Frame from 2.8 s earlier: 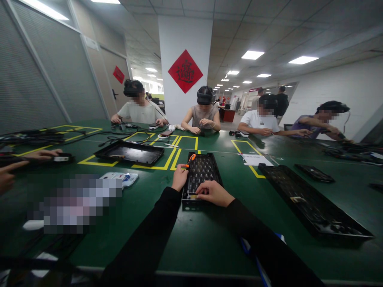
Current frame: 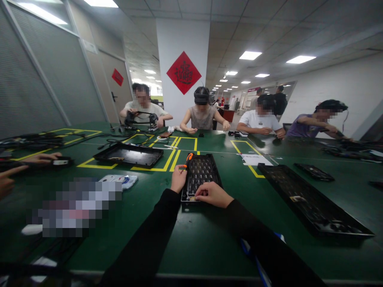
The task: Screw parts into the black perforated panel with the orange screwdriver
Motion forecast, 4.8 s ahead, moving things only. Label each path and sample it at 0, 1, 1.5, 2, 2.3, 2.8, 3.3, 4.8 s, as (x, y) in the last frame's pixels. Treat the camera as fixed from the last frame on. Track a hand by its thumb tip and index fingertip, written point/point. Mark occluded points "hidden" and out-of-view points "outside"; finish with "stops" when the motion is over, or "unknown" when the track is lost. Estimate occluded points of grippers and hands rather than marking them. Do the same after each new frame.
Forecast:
orange screwdriver: (188, 161) (175, 159) (183, 161) (186, 161) stops
left hand: (187, 171)/(186, 168) (180, 163)/(180, 175) (187, 166)/(184, 175) (188, 170)/(182, 176) stops

